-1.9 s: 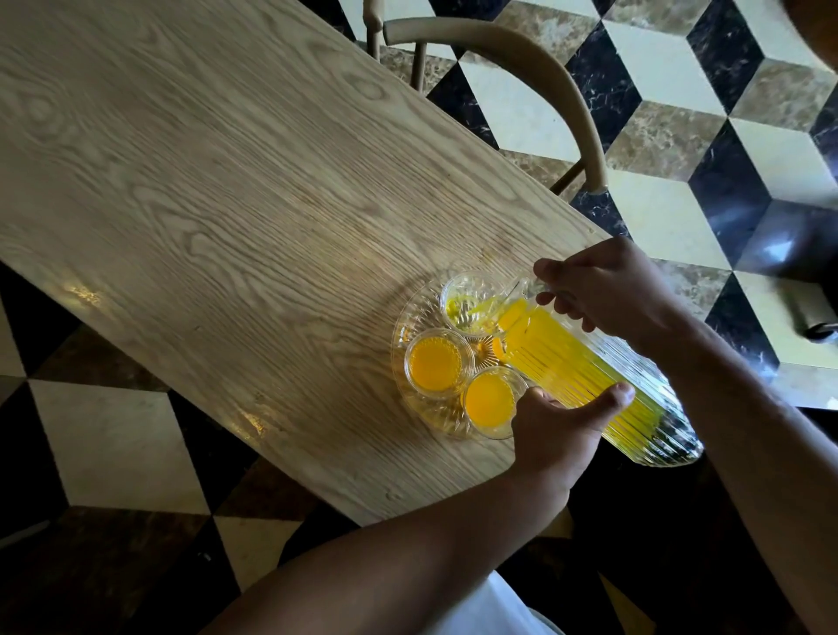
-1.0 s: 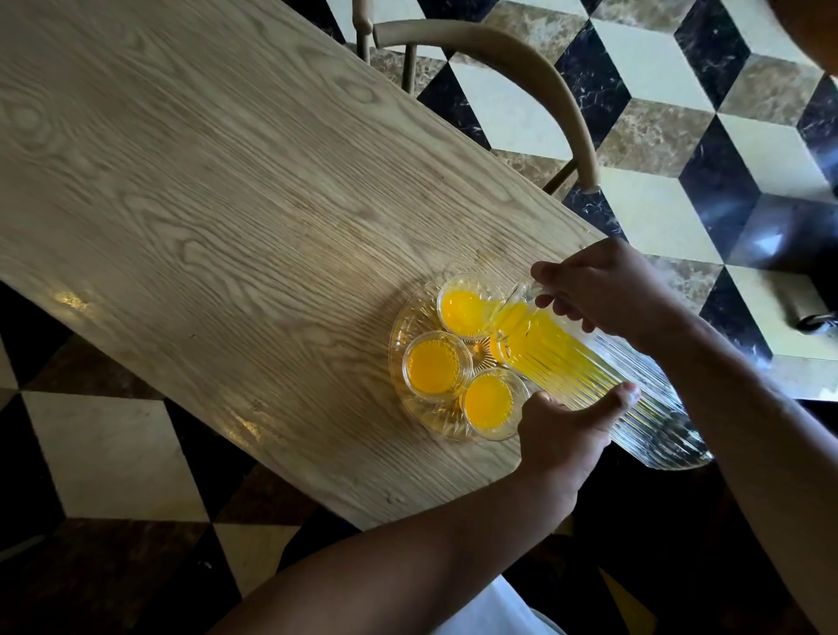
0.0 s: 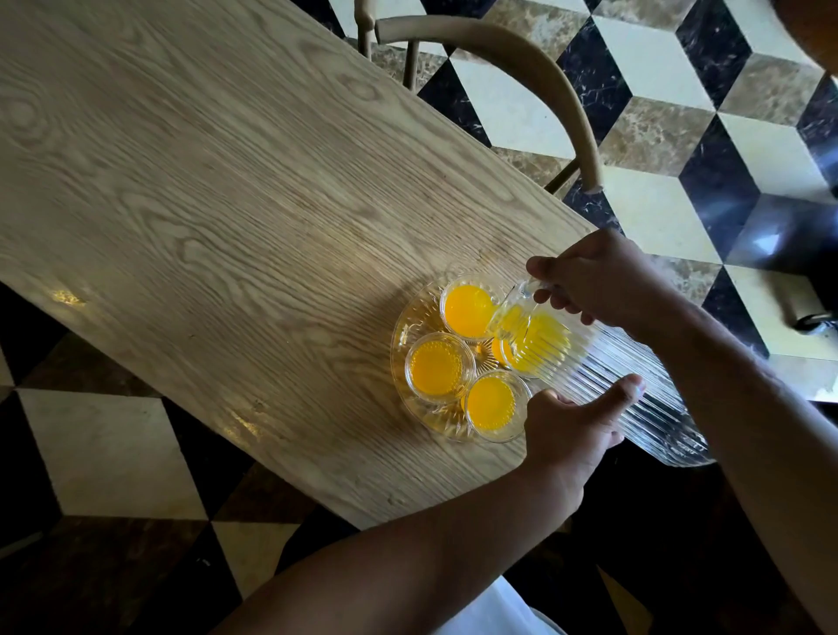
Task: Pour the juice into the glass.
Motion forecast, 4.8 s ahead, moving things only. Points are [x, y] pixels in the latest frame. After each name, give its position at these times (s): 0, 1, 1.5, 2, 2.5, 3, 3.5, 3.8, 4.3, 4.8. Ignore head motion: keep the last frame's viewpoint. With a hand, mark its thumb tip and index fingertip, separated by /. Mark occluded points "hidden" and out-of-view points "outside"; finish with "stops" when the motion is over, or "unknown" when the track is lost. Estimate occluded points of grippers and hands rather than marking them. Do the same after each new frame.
ribbed glass pitcher: [598, 371] [605, 388] [608, 456] [605, 500] [604, 495] [595, 491] [614, 516] [614, 539] [528, 578] [295, 423]
left hand: [664, 387]/[609, 413] [668, 417]/[577, 419] [661, 492]/[568, 481] [664, 542]/[582, 515] [672, 546]/[598, 526] [672, 551]/[609, 522] [675, 586]/[572, 518] [641, 583]/[547, 511] [546, 611]/[450, 487] [320, 471]/[296, 375]
right hand: [528, 260]/[539, 297] [572, 276]/[569, 311] [577, 352]/[575, 390] [561, 376]/[574, 429] [547, 372]/[556, 415] [529, 370]/[546, 417] [603, 393]/[591, 429] [681, 479]/[648, 504] [620, 561]/[571, 577] [334, 407]/[310, 444]

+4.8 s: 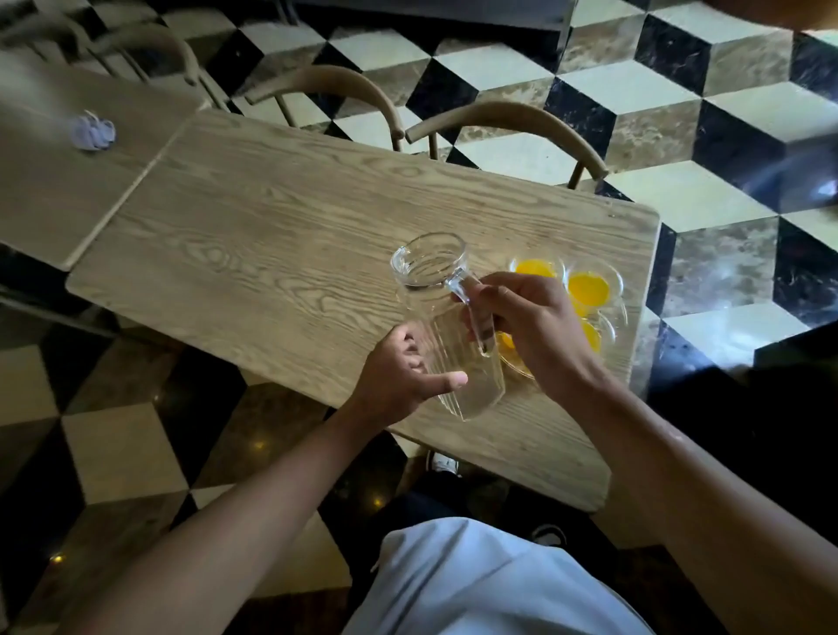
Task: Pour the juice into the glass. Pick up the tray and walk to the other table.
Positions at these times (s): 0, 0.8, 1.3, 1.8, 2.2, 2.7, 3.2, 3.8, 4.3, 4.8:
ribbed glass pitcher: [448, 327] [420, 223] [436, 228] [440, 225] [440, 223] [441, 232] [434, 239] stops
left hand: [467, 385]/[427, 346] [413, 288]/[426, 249] [419, 282]/[437, 241] [422, 279]/[441, 243] [421, 280]/[439, 245] [419, 286]/[435, 227] [408, 318]/[393, 247] [462, 325]/[462, 311] [472, 329]/[479, 323] [470, 315]/[476, 303]
right hand: [473, 287]/[464, 318] [406, 262]/[406, 253] [413, 268]/[416, 255] [416, 263]/[420, 251] [420, 261]/[421, 249] [434, 268]/[450, 253] [521, 330]/[531, 302] [655, 367]/[658, 349] [642, 345]/[645, 342] [629, 349]/[640, 350]

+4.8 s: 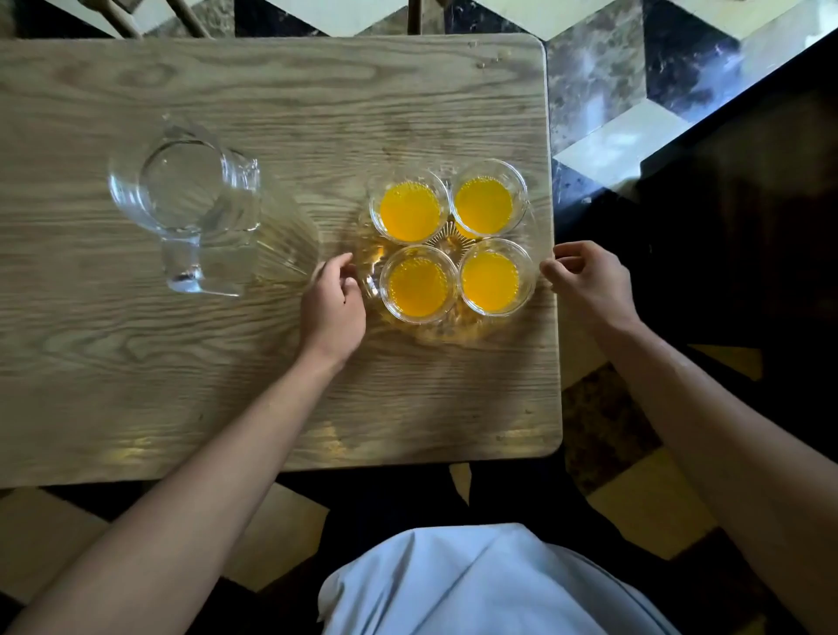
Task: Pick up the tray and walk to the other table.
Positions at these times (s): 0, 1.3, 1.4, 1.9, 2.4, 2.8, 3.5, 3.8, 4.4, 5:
round glass tray with four glasses: [448, 253] [450, 255] [449, 255] [452, 256] [467, 268] [471, 299] [449, 380] [401, 443] [222, 586] outside
left hand: [343, 283]/[345, 258] [363, 270]/[365, 266] [362, 272]/[365, 268] [358, 276]/[367, 269] [367, 284]/[378, 278] [366, 309]/[378, 304] [354, 421]/[359, 425] [321, 486]/[323, 504] outside outside
right hand: [545, 260]/[554, 251] [528, 248]/[530, 259] [528, 247]/[530, 257] [532, 248]/[533, 256] [548, 258]/[551, 264] [556, 283]/[559, 288] [526, 329]/[535, 331] [468, 359]/[478, 364] [261, 476]/[277, 472] outside

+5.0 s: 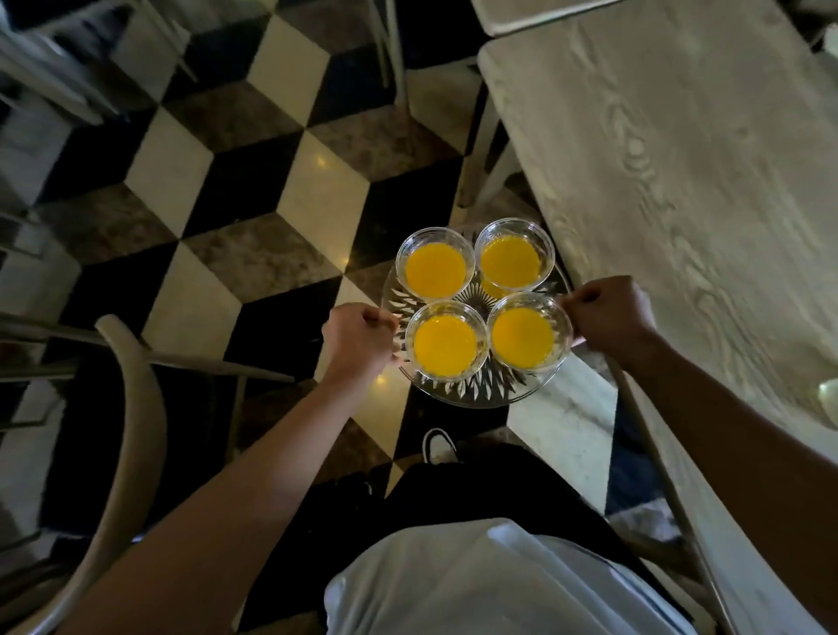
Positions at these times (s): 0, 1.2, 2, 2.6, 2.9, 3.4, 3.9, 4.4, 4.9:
round glass tray with four glasses: [478, 314] [344, 77] outside outside outside outside outside outside outside
left hand: [381, 327]/[397, 327] [274, 117]/[280, 108] outside outside outside outside outside outside outside
right hand: [557, 300]/[560, 311] [407, 47]/[411, 53] outside outside outside outside outside outside outside

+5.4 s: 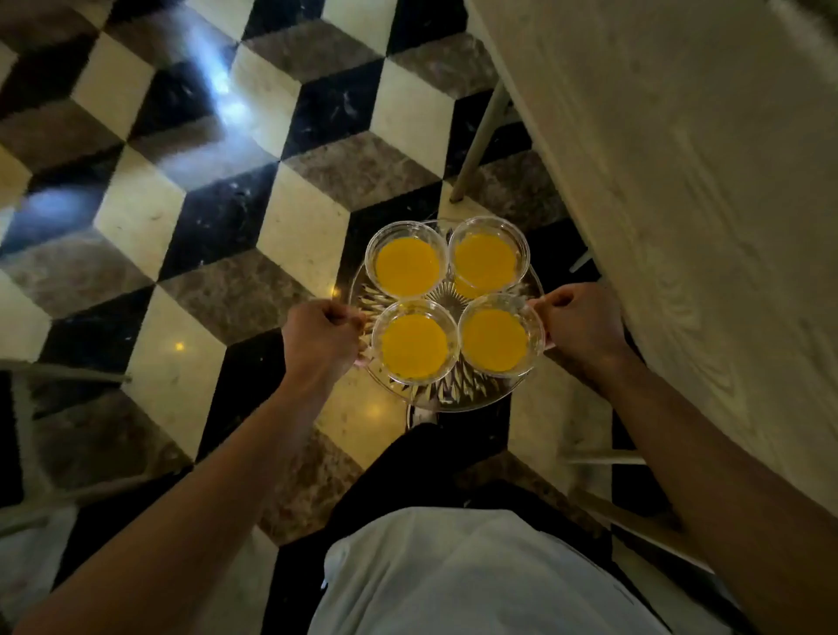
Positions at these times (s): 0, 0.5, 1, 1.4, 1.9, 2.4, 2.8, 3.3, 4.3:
round glass tray with four glasses: [448, 314] [494, 210] [616, 156] [691, 154] [719, 167] [714, 169] [716, 168] [723, 164] [716, 169]
left hand: [360, 319]/[361, 324] [414, 198]/[422, 197] [538, 129]/[544, 133] [624, 116]/[619, 122] [666, 118]/[670, 117] [672, 119]/[685, 119] [677, 114]/[684, 121] [683, 113]/[691, 118] [677, 121]/[683, 123]
right hand: [529, 304]/[532, 314] [584, 222]/[577, 226] [692, 195]/[690, 193] [766, 190]/[761, 197] [776, 217]/[764, 222] [750, 225]/[743, 226] [752, 219]/[744, 217] [761, 213]/[750, 217] [756, 214]/[743, 219]

